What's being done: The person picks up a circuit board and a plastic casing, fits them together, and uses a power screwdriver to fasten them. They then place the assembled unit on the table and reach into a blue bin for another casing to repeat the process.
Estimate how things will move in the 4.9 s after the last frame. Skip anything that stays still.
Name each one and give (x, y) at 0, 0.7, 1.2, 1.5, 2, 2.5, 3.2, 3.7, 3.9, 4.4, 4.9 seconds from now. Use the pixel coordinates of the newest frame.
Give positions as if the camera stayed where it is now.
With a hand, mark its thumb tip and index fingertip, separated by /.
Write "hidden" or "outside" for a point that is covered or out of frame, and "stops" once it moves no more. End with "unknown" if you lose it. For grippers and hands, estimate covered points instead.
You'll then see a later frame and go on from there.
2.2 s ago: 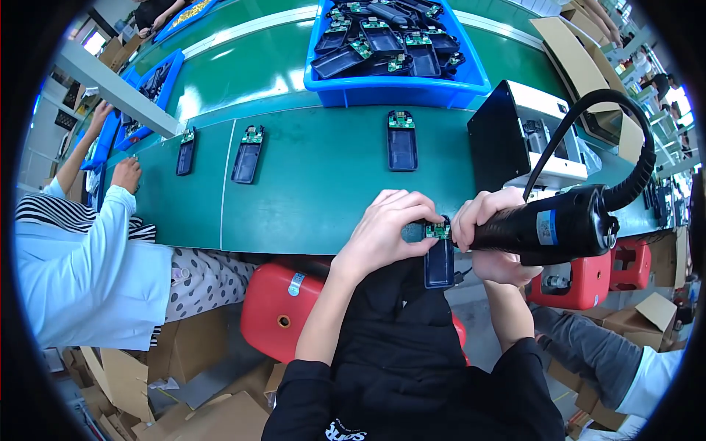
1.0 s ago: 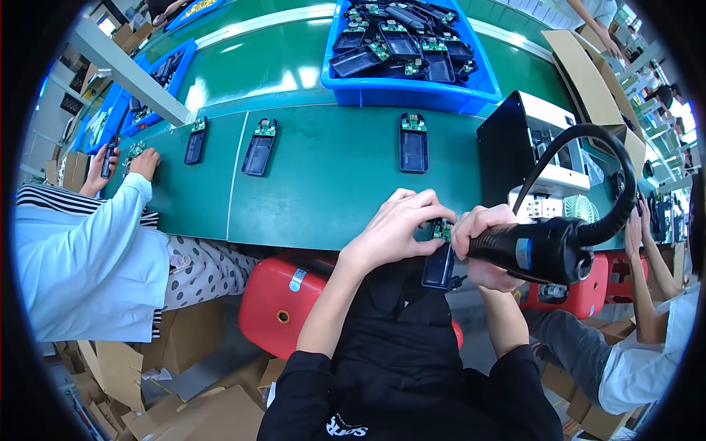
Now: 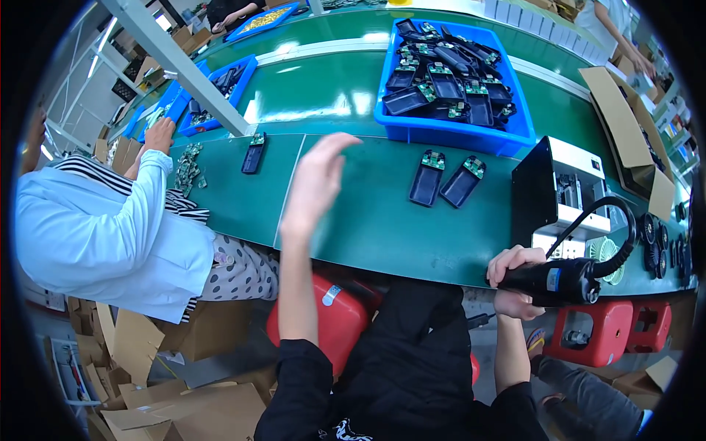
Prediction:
black power screwdriver: (548, 281) (638, 320) (633, 273) (627, 290) (561, 265) (560, 259) (556, 280) (572, 278) (589, 281) (601, 293) (601, 297)
dark casing with circuit board: (343, 195) (384, 231) (470, 281) (471, 283) (471, 284) (472, 285) (489, 255) (489, 255) (492, 264) (494, 254) (477, 248)
left hand: (343, 159)/(355, 138) (379, 218)/(383, 198) (464, 270)/(469, 251) (466, 271)/(472, 255) (465, 274)/(471, 257) (469, 275)/(472, 259) (468, 260)/(478, 216) (469, 261)/(469, 221) (488, 292)/(490, 243) (480, 292)/(492, 249) (470, 284)/(480, 254)
right hand: (541, 319)/(514, 259) (638, 360)/(621, 297) (643, 313)/(616, 247) (637, 335)/(608, 271) (567, 306)/(517, 250) (561, 306)/(516, 249) (553, 319)/(515, 259) (576, 323)/(535, 253) (600, 336)/(567, 254) (606, 349)/(582, 269) (608, 349)/(579, 279)

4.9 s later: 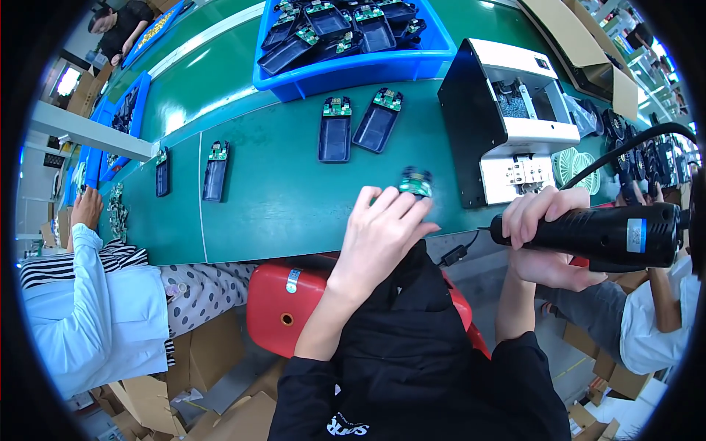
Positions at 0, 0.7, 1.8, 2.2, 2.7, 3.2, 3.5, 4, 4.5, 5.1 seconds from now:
black power screwdriver: (590, 233) (462, 223) (495, 233) (523, 253) (524, 270) (513, 272) (535, 283) (508, 155) stops
dark casing with circuit board: (415, 196) (412, 211) (414, 213) (410, 216) (410, 216) (410, 216) (410, 216) (415, 220) stops
left hand: (424, 235)/(425, 200) (401, 208)/(395, 176) (405, 203)/(405, 176) (429, 226)/(425, 180) (511, 306)/(516, 240) (505, 312)/(514, 243) (484, 285)/(490, 223) (416, 207)/(416, 181) stops
right hand: (610, 296)/(556, 212) (443, 236)/(459, 216) (441, 253)/(458, 229) (554, 293)/(484, 261) (516, 306)/(503, 236) (500, 319)/(491, 250) (530, 336)/(499, 261) (531, 237)/(457, 139) (505, 234)/(446, 142) (508, 218)/(448, 144)

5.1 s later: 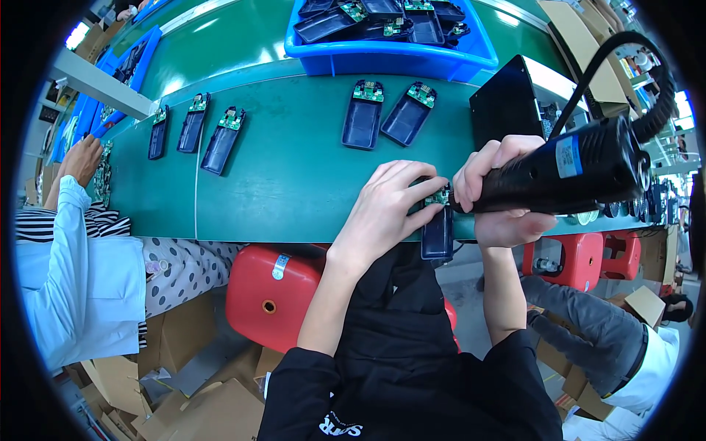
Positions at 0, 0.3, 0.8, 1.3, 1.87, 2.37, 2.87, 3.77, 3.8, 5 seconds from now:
black power screwdriver: (554, 174) (593, 221) (602, 259) (601, 260) (580, 251) (579, 248) (580, 243) (572, 235) (572, 234) (544, 227)
left hand: (436, 208)/(442, 185) (436, 208)/(443, 184) (426, 198)/(429, 167) (431, 208)/(439, 178) (438, 211)/(444, 186) (435, 207)/(441, 182) (434, 207)/(441, 182) (430, 208)/(434, 183) (430, 208)/(434, 183) (428, 207)/(429, 185)
right hand: (557, 234)/(493, 151) (600, 313)/(562, 183) (612, 347)/(598, 225) (606, 346)/(583, 230) (590, 311)/(546, 230) (591, 303)/(541, 226) (594, 298)/(542, 224) (585, 285)/(533, 222) (586, 284)/(533, 221) (481, 248)/(587, 237)

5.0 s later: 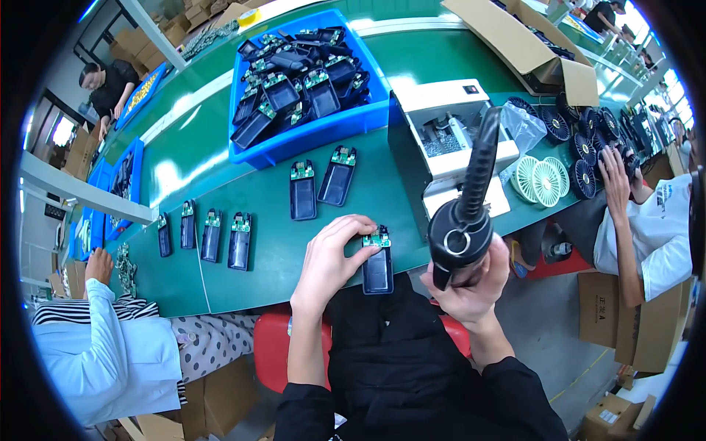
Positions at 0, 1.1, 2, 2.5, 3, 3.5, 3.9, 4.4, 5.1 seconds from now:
black power screwdriver: (459, 237) (527, 261) (438, 236) (421, 236) (413, 238) (422, 238) (428, 230) (485, 262) (496, 246)
dark casing with circuit board: (377, 260) (386, 266) (396, 271) (398, 270) (397, 270) (399, 270) (396, 270) (355, 251) (330, 190)
left hand: (374, 248)/(367, 231) (378, 256)/(371, 239) (390, 260)/(380, 244) (391, 259)/(381, 242) (392, 259)/(380, 242) (393, 262)/(384, 243) (391, 262)/(384, 240) (356, 242)/(344, 217) (283, 189)/(278, 166)
right hand: (416, 272)/(493, 233) (453, 301)/(476, 252) (478, 335)/(455, 166) (450, 340)/(427, 183) (443, 338)/(414, 201) (465, 316)/(414, 206) (469, 316)/(423, 200) (482, 316)/(479, 228) (499, 285)/(478, 223)

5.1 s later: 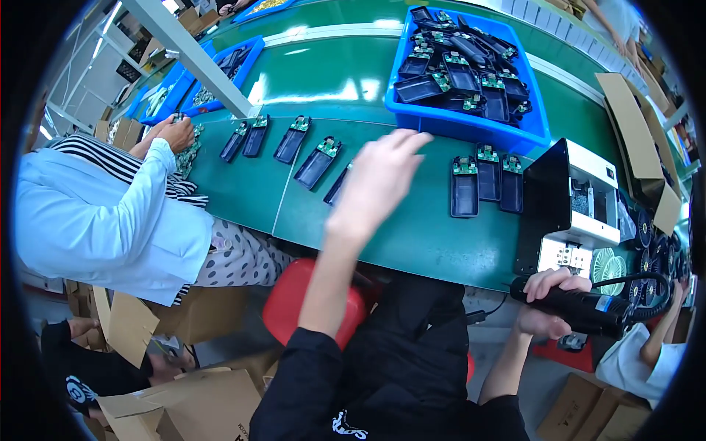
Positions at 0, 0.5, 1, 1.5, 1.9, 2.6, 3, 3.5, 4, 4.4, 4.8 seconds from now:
black power screwdriver: (574, 306) (581, 296) (643, 305) (635, 301) (597, 311) (547, 276) (552, 277) (564, 280) (561, 275) (554, 280) (551, 284)
dark casing with circuit board: (338, 186) (349, 199) (432, 260) (452, 272) (462, 282) (458, 283) (462, 282) stops
left hand: (420, 161)/(425, 138) (352, 183)/(359, 170) (434, 248)/(441, 229) (452, 262)/(457, 243) (463, 273)/(469, 256) (466, 277)/(472, 257) (467, 275)/(471, 258) (473, 277)/(478, 256) stops
right hand: (565, 338)/(566, 281) (587, 344)/(578, 282) (649, 353)/(641, 276) (643, 349)/(636, 276) (601, 395)/(609, 295) (555, 359)/(536, 252) (555, 364)/(538, 255) (572, 364)/(554, 254) (562, 364)/(547, 253) (547, 362)/(535, 256) (545, 358)/(529, 262)

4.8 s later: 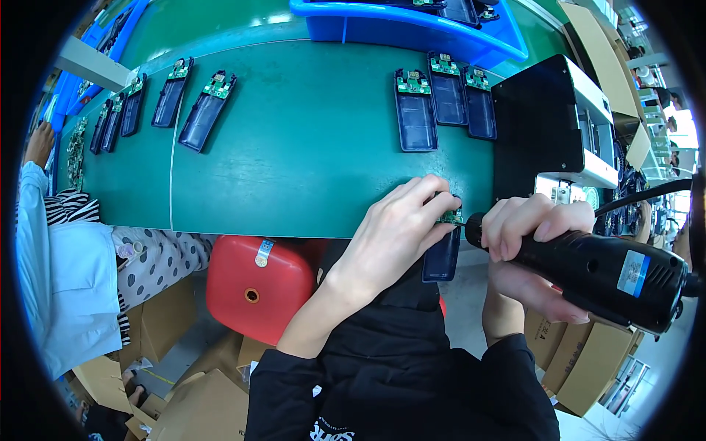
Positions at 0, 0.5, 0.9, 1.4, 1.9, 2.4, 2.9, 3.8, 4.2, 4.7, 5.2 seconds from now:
black power screwdriver: (579, 265) (575, 261) (604, 306) (596, 294) (599, 293) (645, 298) (649, 267) (605, 268) (585, 259) (580, 257) (575, 251)
dark casing with circuit board: (443, 241) (442, 247) (361, 180) (382, 122) stops
dark casing with circuit board: (207, 110) (207, 110) (207, 110) (207, 110) (232, 124) (356, 218) (440, 237) (451, 237) stops
left hand: (445, 230)/(452, 204) (445, 227)/(454, 204) (367, 156)/(365, 134) (289, 95)/(325, 59) (220, 112)/(235, 84) (346, 201)/(350, 175) (431, 222)/(441, 201) (444, 223)/(456, 205) (446, 224)/(457, 206) (448, 222)/(460, 204) (446, 223)/(454, 207)
right hand: (574, 359)/(546, 228) (567, 340)/(529, 221) (591, 370)/(589, 275) (588, 348)/(575, 262) (599, 347)/(582, 264) (645, 356)/(648, 271) (652, 318)/(643, 230) (594, 352)/(577, 233) (571, 341)/(550, 224) (563, 332)/(534, 221) (561, 318)/(523, 212)

